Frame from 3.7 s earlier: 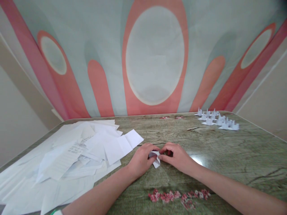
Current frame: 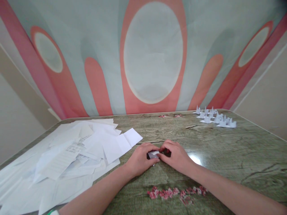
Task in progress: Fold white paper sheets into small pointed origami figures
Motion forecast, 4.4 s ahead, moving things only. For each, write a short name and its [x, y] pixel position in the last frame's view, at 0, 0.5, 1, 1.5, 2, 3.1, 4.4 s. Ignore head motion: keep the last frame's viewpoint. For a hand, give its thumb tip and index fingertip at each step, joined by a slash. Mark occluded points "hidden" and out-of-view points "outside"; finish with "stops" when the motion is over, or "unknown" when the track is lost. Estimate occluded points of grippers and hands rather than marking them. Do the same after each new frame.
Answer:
small folded white origami paper: [154, 155] [153, 154] [152, 155] [152, 156] [153, 155] [158, 158] [165, 172]
left hand: [159, 161]/[162, 152] [158, 161]/[161, 152] [156, 159]/[160, 156] [156, 158]/[162, 156] [157, 159]/[163, 154] [164, 162]/[164, 159] [166, 178]/[169, 166]
right hand: [159, 155]/[162, 154] [160, 154]/[158, 153] [157, 154]/[154, 154] [158, 154]/[156, 156] [158, 156]/[158, 159] [163, 156]/[164, 156] [170, 173]/[166, 163]

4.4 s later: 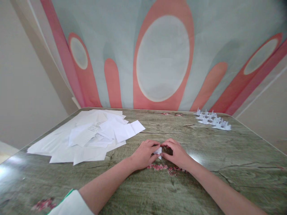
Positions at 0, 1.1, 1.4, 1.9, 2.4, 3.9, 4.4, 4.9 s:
left hand: [159, 156]/[163, 149] [159, 156]/[163, 148] [159, 156]/[163, 148] [159, 157]/[163, 149] [158, 156]/[163, 150] [155, 149]/[158, 147] stops
right hand: [162, 154]/[161, 147] [164, 155]/[161, 147] [163, 155]/[161, 147] [162, 155]/[161, 146] [162, 156]/[161, 145] [164, 147]/[163, 149] [163, 145]/[166, 150] [162, 145]/[166, 150]

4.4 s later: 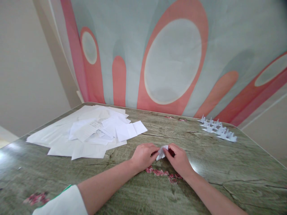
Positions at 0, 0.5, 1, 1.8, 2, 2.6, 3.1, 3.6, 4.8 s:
right hand: [165, 150]/[169, 155] [165, 149]/[168, 155] [164, 150]/[165, 155] [164, 153]/[162, 154] [161, 152]/[162, 154] [163, 151]/[163, 152] [163, 150]/[163, 151] stops

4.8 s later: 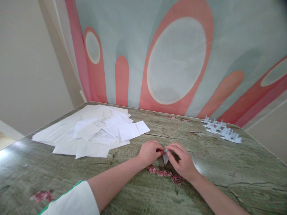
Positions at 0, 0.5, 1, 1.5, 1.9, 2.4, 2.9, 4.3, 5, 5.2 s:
left hand: [164, 153]/[163, 153] [164, 152]/[164, 153] [163, 153]/[164, 153] [164, 153]/[166, 153] [164, 154]/[164, 155] [163, 156]/[162, 156] [165, 161]/[162, 161] unknown
right hand: [169, 153]/[166, 149] [168, 152]/[166, 152] [169, 154]/[166, 150] [168, 156]/[167, 154] [171, 156]/[165, 154] [171, 159]/[169, 159] [171, 160]/[169, 160] [172, 159]/[165, 152] [166, 160]/[165, 155] [165, 160]/[165, 152]

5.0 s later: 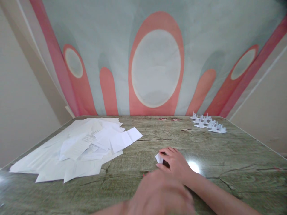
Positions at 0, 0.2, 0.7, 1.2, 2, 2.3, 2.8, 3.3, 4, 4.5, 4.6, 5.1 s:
small folded white origami paper: [159, 158] [160, 160] [159, 159] [158, 160] [155, 153] [155, 153] [155, 153] [155, 153] [155, 154] stops
left hand: [162, 202]/[169, 196] [156, 161]/[164, 158] [159, 168]/[164, 163] [151, 175]/[161, 167] [156, 177]/[159, 161] [153, 177]/[158, 162] [154, 179]/[159, 165] [149, 174]/[155, 161] [153, 169]/[156, 157] unknown
right hand: [160, 164]/[159, 160] [159, 165]/[158, 157] [158, 168]/[159, 156] [160, 172]/[158, 155] [165, 159]/[157, 154] [163, 160]/[156, 156] [168, 166]/[155, 159] [174, 170]/[155, 164] [172, 155]/[160, 151] [170, 157]/[158, 151] [168, 157]/[157, 150] [161, 159]/[154, 152]

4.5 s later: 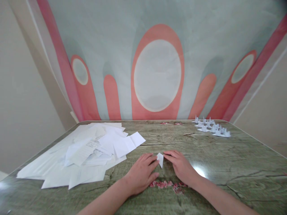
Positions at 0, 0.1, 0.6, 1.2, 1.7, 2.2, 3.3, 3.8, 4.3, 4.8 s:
right hand: [174, 162]/[162, 156] [173, 162]/[161, 155] [165, 164]/[158, 157] [163, 152]/[166, 159] [164, 152]/[167, 159] [164, 153]/[166, 159] [164, 154]/[165, 157] [165, 154]/[166, 157] [164, 154]/[165, 154] [164, 154]/[163, 153]

